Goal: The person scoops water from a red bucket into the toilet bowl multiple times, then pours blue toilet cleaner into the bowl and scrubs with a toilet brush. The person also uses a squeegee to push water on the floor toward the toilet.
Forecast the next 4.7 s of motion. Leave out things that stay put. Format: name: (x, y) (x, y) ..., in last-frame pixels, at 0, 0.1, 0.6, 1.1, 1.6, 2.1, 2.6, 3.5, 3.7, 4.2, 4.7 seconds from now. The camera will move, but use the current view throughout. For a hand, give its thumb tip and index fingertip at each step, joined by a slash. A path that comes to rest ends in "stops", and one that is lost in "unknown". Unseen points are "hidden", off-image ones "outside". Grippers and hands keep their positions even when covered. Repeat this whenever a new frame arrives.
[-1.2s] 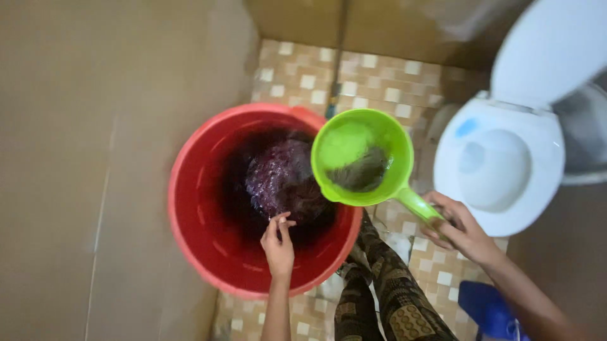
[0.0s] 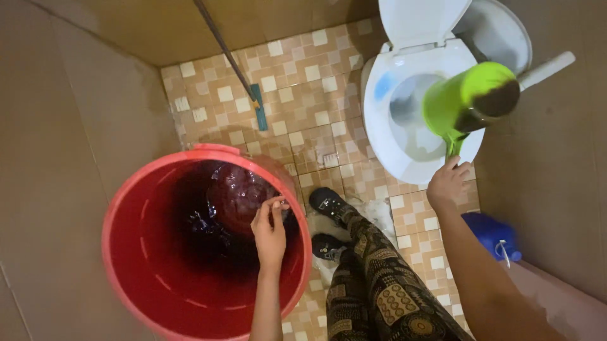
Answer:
green plastic water scoop: (469, 100) (460, 98) (449, 78) (242, 208) (242, 190) (238, 184) stops
long-handled scrub brush with teal head: (224, 47) (224, 47) (224, 47) (224, 47) (224, 47) (224, 47) (227, 18) (376, 135) (395, 152) (411, 190) (412, 169)
left hand: (276, 204)/(281, 201) (274, 205)/(279, 202) (256, 232)/(264, 226) (232, 263)/(246, 246) (235, 231)/(234, 228) (207, 125)/(195, 117) (206, 118)/(205, 118) (270, 199)/(266, 187) (289, 215)/(289, 202) (327, 212)/(327, 200) (337, 199)/(337, 189)
right hand: (440, 173)/(456, 161) (437, 167)/(454, 155) (411, 178)/(416, 173) (256, 259)/(258, 256) (255, 194)/(254, 191) (215, 39)/(195, 29) outside (432, 197)/(437, 181) (447, 239)/(448, 213) (449, 246)/(445, 221) (458, 210)/(453, 192)

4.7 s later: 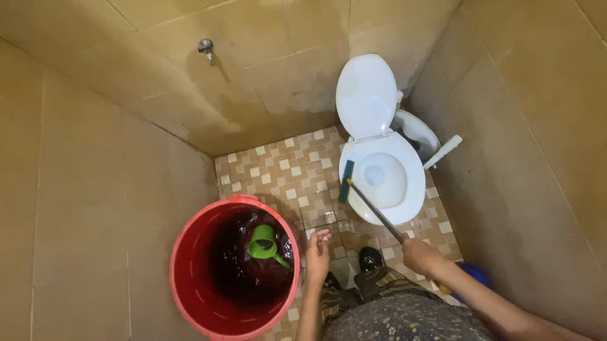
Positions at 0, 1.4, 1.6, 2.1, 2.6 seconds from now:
long-handled scrub brush with teal head: (387, 224) (403, 226) (392, 204) (387, 221) (371, 204)
left hand: (326, 237)/(327, 232) (402, 236)/(403, 232) (403, 236)/(403, 228) (401, 224)/(412, 233) (382, 208)/(385, 218)
right hand: (407, 244)/(406, 234) (433, 251)/(432, 240) (417, 231)/(419, 221) (417, 254)/(420, 241) (397, 239)/(394, 243)

